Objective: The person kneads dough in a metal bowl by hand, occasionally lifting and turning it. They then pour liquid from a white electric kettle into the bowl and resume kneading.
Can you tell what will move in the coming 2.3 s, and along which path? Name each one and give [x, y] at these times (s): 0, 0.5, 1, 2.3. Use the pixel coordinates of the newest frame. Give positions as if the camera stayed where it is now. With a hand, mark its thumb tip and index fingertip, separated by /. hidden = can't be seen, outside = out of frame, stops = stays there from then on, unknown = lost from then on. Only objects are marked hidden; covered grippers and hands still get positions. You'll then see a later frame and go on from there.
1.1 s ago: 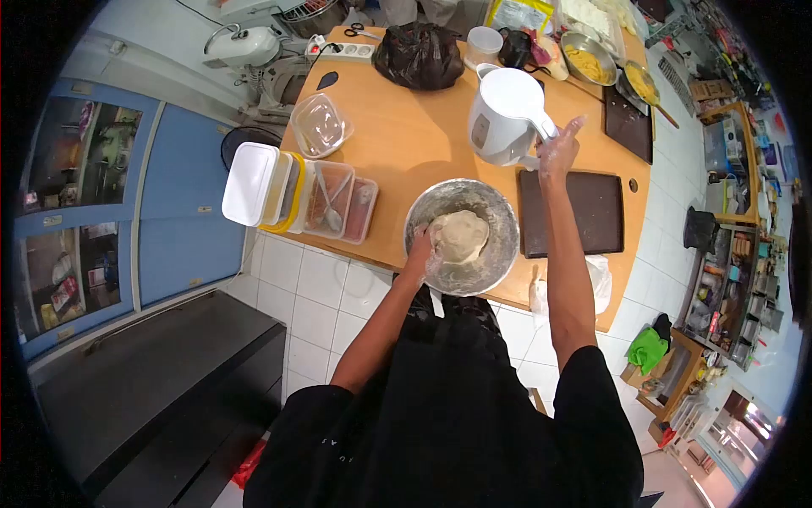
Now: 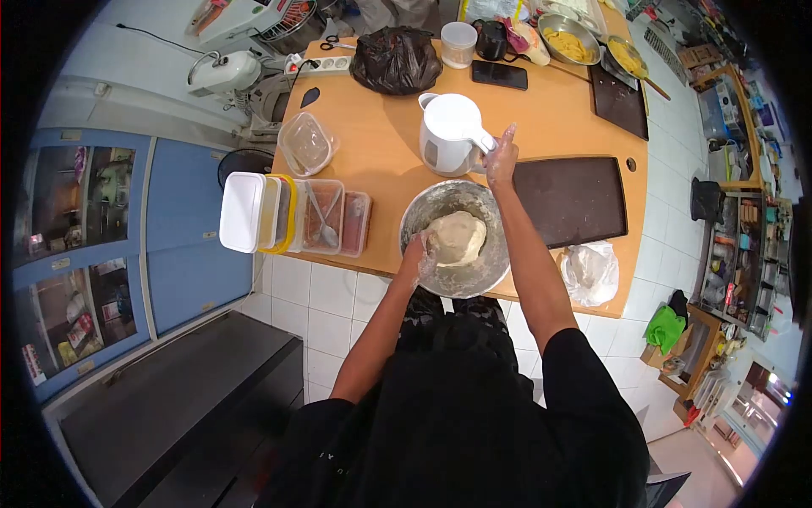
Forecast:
left hand: [434, 246]/[432, 231] [443, 227]/[442, 211] [469, 219]/[465, 220] [489, 231]/[486, 229]
right hand: [488, 140]/[499, 127] [514, 144]/[500, 139] [513, 237]/[513, 232] [504, 232]/[505, 232]

